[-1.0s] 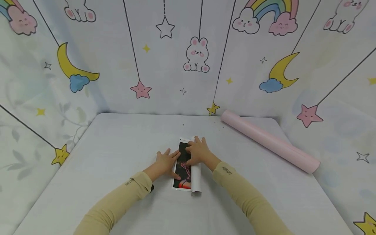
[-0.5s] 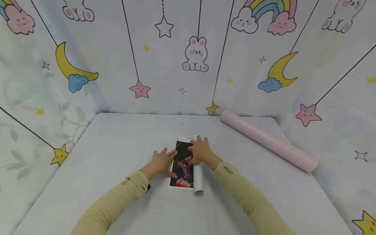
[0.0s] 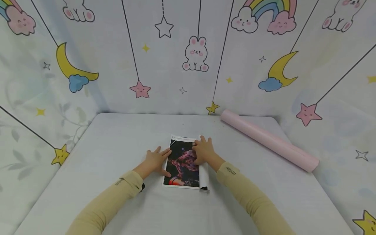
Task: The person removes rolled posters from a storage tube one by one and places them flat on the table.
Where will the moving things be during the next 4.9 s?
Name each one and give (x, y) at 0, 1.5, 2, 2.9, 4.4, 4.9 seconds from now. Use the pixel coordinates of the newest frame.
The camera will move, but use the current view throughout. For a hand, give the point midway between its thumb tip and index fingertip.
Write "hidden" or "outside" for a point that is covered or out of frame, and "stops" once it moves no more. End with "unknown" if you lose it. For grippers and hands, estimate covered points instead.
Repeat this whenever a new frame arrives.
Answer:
dark printed poster with white border: (186, 163) (195, 162) (195, 160) (196, 159) (194, 158) (193, 154)
left hand: (171, 164) (163, 162) (163, 161) (163, 160) (164, 164) (174, 155)
right hand: (194, 157) (222, 154) (226, 156) (226, 154) (224, 156) (219, 167)

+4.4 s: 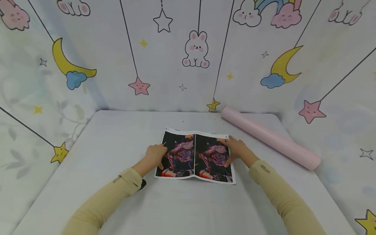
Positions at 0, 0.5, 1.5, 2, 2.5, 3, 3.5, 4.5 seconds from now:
left hand: (164, 163) (174, 153) (181, 168) (180, 171) (181, 175) (180, 177) (177, 174) (178, 174)
right hand: (224, 154) (220, 165) (209, 184) (212, 172) (210, 149) (211, 142) unknown

